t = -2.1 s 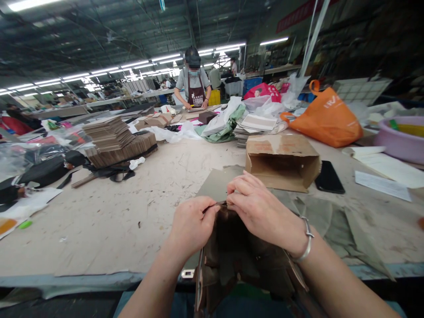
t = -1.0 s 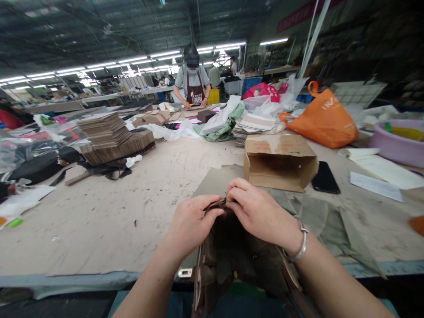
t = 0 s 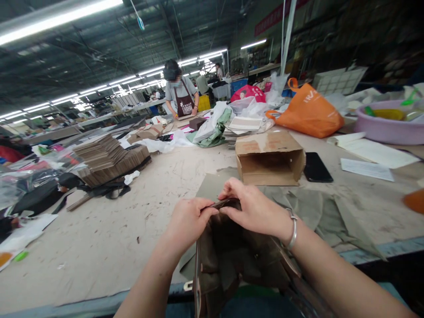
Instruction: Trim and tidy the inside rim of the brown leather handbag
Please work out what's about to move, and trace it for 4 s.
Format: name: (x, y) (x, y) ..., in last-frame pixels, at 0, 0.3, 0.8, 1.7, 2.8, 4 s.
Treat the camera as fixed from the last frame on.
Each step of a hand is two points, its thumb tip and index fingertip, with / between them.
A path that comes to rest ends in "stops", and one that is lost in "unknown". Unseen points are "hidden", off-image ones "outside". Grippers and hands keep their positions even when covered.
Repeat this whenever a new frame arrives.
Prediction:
brown leather handbag: (238, 263) (240, 262) (243, 259) (245, 258) (239, 258) (232, 251)
right hand: (226, 208)/(223, 201) (228, 206)/(221, 199) (228, 202)/(220, 204) (230, 202)/(223, 203) (227, 201)/(225, 204) (244, 212)/(240, 211)

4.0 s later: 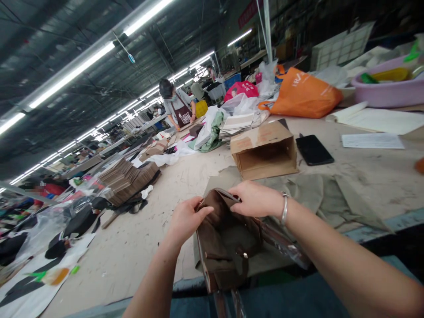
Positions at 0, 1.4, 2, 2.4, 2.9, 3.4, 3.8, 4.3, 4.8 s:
brown leather handbag: (229, 242) (228, 237) (229, 232) (225, 247) (225, 244) stops
left hand: (210, 206)/(209, 209) (213, 198)/(210, 189) (210, 204)/(214, 202) (209, 219)/(211, 216) (210, 218)/(211, 214) (202, 232)/(206, 223) (205, 239)/(210, 234) (206, 235)/(220, 219) (206, 231)/(207, 221)
right hand: (236, 207)/(234, 206) (231, 203)/(234, 205) (239, 198)/(242, 196) (221, 208)/(227, 208) (220, 210)/(218, 201) (233, 214)/(231, 206) (239, 211)/(239, 210) (241, 213)/(243, 211) (240, 210)/(244, 208)

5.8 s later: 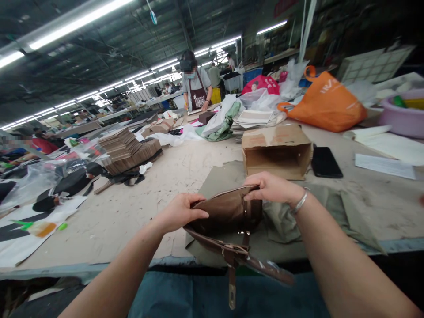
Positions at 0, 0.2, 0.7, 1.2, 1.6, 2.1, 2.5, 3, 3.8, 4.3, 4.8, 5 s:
left hand: (209, 216)/(210, 209) (211, 220)/(219, 200) (211, 206)/(217, 205) (211, 208)/(218, 203) (212, 201)/(216, 203) (211, 201)/(213, 202) (211, 203)/(212, 205) (211, 206)/(212, 208) (205, 206)/(207, 208) unknown
right hand: (245, 199)/(245, 198) (247, 203)/(243, 200) (235, 202)/(228, 195) (233, 198)/(230, 198) (233, 195)/(230, 196) (230, 189)/(231, 195) (219, 199)/(223, 200) (213, 201)/(217, 205) (216, 198)/(217, 206) unknown

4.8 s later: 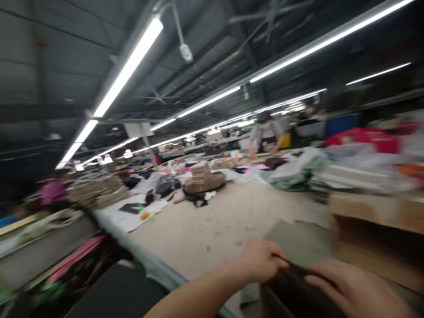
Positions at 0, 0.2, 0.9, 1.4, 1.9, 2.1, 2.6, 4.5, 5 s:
brown leather handbag: (301, 299) (308, 300) (306, 287) (298, 280) (303, 306) (306, 306) (299, 295) (328, 291) (330, 292)
left hand: (290, 268)/(290, 270) (282, 255)/(281, 263) (281, 259)/(281, 270) (280, 261)/(291, 268) (282, 253)/(284, 262) (283, 254)/(284, 261) (278, 249)/(278, 257) unknown
right hand: (309, 277)/(305, 276) (327, 276)/(338, 290) (329, 271)/(341, 286) (333, 286)/(320, 280) (351, 302)/(338, 271) (328, 284)/(316, 254) (332, 272)/(331, 280) (326, 286)/(346, 294) (338, 296)/(341, 290)

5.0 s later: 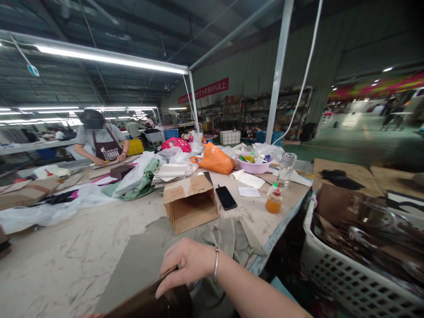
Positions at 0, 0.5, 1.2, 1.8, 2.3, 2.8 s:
brown leather handbag: (154, 305) outside outside outside outside outside
right hand: (157, 304)/(164, 286) (155, 297)/(155, 286) (157, 269)/(158, 277) (158, 267)/(172, 275) (161, 266)/(168, 274) (136, 302)/(142, 306)

